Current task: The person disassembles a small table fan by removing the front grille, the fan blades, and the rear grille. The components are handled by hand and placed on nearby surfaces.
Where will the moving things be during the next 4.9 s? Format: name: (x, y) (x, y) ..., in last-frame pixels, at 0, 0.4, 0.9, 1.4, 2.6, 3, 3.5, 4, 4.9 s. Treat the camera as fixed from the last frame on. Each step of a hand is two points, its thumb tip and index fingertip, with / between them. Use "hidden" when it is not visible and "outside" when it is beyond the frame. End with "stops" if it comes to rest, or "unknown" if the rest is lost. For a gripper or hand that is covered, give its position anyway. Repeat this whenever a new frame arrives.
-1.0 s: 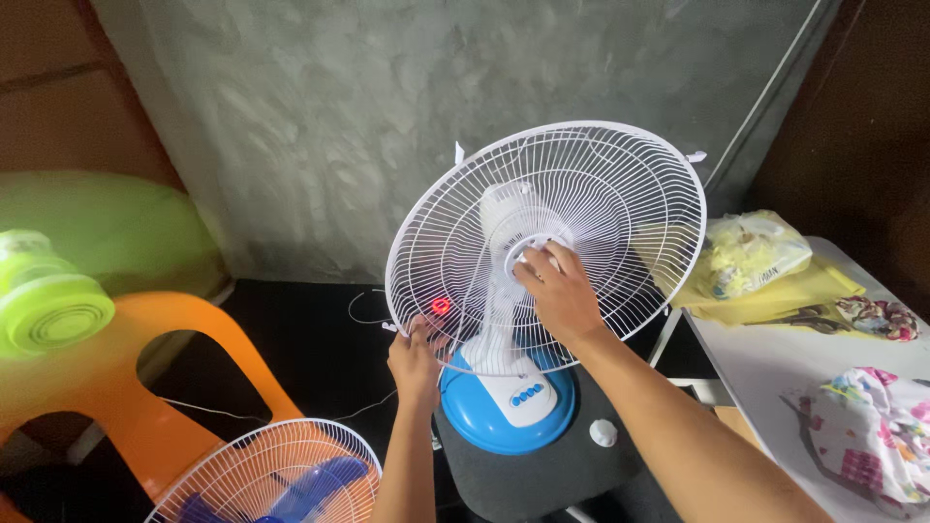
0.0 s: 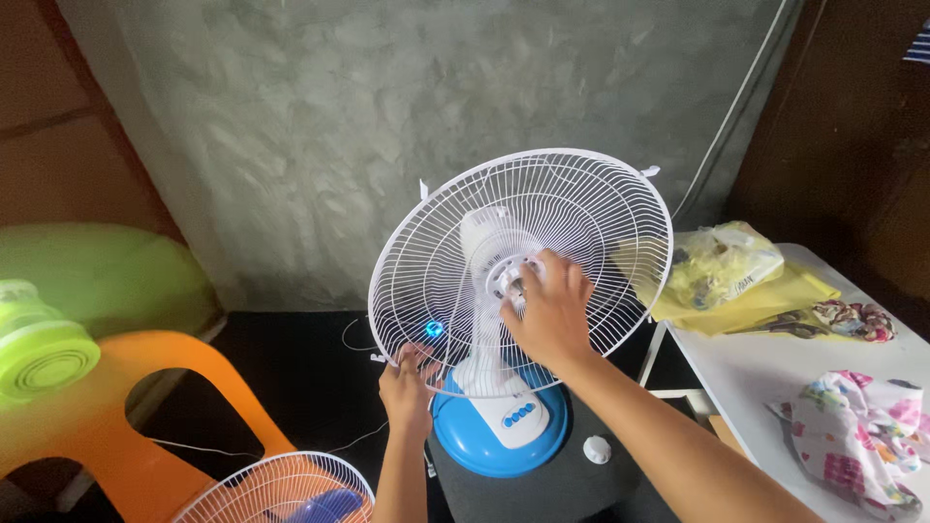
right hand: (507, 306)/(523, 266) (514, 331)/(522, 331) (521, 338)/(517, 329) (535, 275)/(516, 290) (504, 338)/(516, 331) (502, 330)/(498, 314) (521, 267)/(514, 278) (516, 313)/(499, 295) (552, 271)/(523, 295)

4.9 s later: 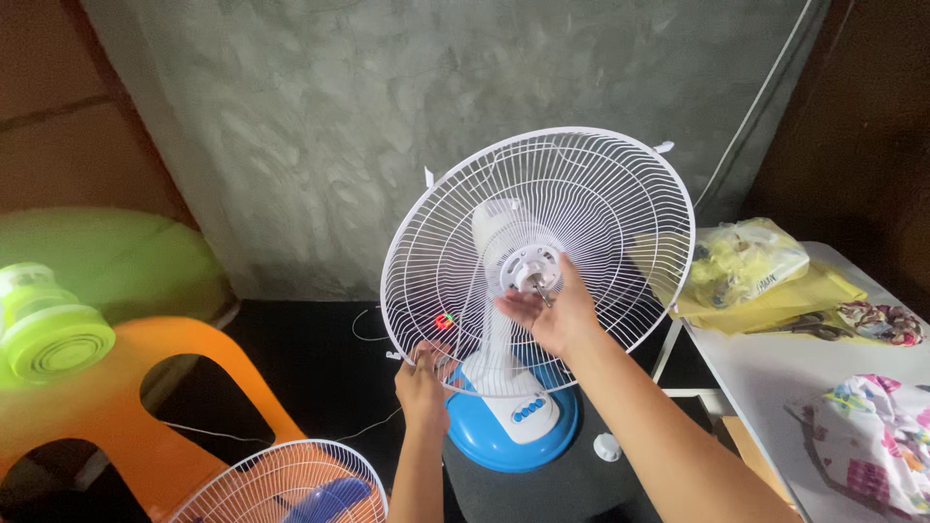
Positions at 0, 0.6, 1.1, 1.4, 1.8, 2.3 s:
white wire rear fan grille: (536, 264) (534, 263) (533, 265) (531, 275) (546, 302) (555, 389)
white plastic grille lock nut: (536, 273) (532, 272) (532, 272) (557, 298) (597, 317) (608, 399)
left hand: (424, 343)/(438, 345) (425, 349)/(439, 348) (428, 355)/(443, 355) (426, 364)/(441, 362) (431, 389)/(443, 386) (411, 499)/(428, 494)
right hand: (562, 260)/(531, 284) (524, 288)/(527, 263) (544, 303)/(527, 293) (565, 303)/(554, 286) (607, 318)/(603, 302) (622, 406)/(618, 385)

